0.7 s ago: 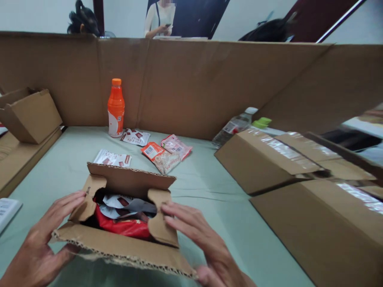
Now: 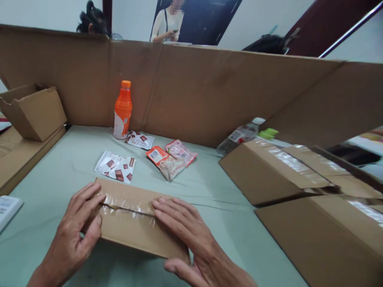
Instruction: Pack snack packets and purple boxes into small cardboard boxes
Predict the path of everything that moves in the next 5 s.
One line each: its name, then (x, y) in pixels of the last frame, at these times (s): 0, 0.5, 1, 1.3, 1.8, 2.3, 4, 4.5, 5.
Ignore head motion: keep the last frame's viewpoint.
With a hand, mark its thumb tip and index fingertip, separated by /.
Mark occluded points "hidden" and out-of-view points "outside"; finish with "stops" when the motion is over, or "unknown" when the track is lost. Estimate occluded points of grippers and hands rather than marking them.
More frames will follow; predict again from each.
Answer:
small cardboard box with clear tape: (139, 219) (140, 217) (249, 210) (241, 168) (246, 167) stops
small plain cardboard box: (35, 112) (35, 112) (35, 112) (35, 112) (35, 112) (35, 112) (147, 247) hidden hidden
orange and clear snack packet: (165, 163) (165, 163) (165, 163) (165, 163) (165, 163) (165, 163) (165, 163) (161, 156) (197, 174)
left hand: (96, 213)/(106, 193) (95, 213)/(106, 196) (136, 225)/(142, 209) (134, 229)/(142, 221) (132, 232)/(144, 224) (107, 222)/(113, 199) (77, 260)/(96, 263) unknown
right hand: (163, 265)/(152, 212) (161, 259)/(140, 213) (266, 231)/(264, 204) (245, 173)/(248, 162) (222, 176)/(226, 163) (159, 178)/(164, 169) (157, 175)/(164, 164) (158, 169)/(162, 163) (210, 182)/(201, 183)

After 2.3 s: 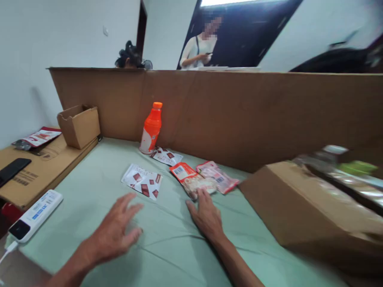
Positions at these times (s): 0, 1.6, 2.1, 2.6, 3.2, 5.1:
small plain cardboard box: (80, 126) (183, 261) hidden hidden (184, 285) (185, 268)
orange and clear snack packet: (191, 179) (191, 179) (192, 174) (240, 196) (171, 267) (166, 283)
pink snack packet: (217, 177) (217, 177) (217, 177) (217, 177) (217, 177) (332, 259)
left hand: (134, 229)/(142, 208) (116, 252)/(133, 261) unknown
right hand: (190, 198)/(196, 189) (187, 195)/(197, 184) (188, 188)/(193, 182) (262, 212)/(248, 212) (221, 271)/(207, 275) (345, 255)/(294, 246)

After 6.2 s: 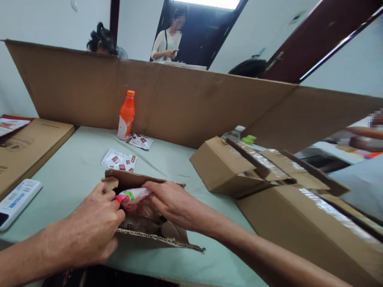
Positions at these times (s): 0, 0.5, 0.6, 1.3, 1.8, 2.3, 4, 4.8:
white snack packet with brown squares: (120, 161) (120, 161) (120, 161) (139, 148) (148, 193) (139, 198) (135, 210) (135, 210)
white snack packet with brown squares: (140, 141) (140, 141) (140, 141) (140, 141) (140, 141) (140, 141) (153, 149) (144, 167)
left hand: (113, 232)/(111, 233) (115, 232)/(126, 228) (118, 230)/(128, 229) (119, 228)/(129, 228) (118, 226)/(137, 223) (116, 227)/(118, 218) unknown
right hand: (153, 195)/(147, 200) (145, 209)/(137, 212) (157, 167)/(144, 171) (146, 152)/(140, 155) (166, 200)/(161, 209) (155, 200)/(147, 201) (153, 152)/(154, 154) unknown

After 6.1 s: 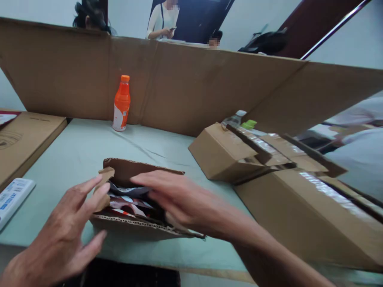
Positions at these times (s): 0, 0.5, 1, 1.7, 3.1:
small plain cardboard box: (141, 203) (142, 207) (140, 206) (149, 204) (279, 203)
left hand: (97, 222)/(110, 188) (104, 206)/(103, 177) (107, 208)/(118, 193) (112, 205)/(123, 185) (196, 256)/(186, 225)
right hand: (150, 195)/(132, 188) (178, 193)/(163, 182) (175, 234)/(160, 204) (176, 240)/(162, 210) (176, 149)/(166, 146)

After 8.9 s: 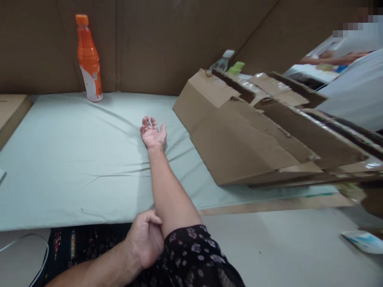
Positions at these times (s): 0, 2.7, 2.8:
right hand: (163, 123)/(153, 118) (149, 131)/(153, 131) (150, 131)/(151, 129)

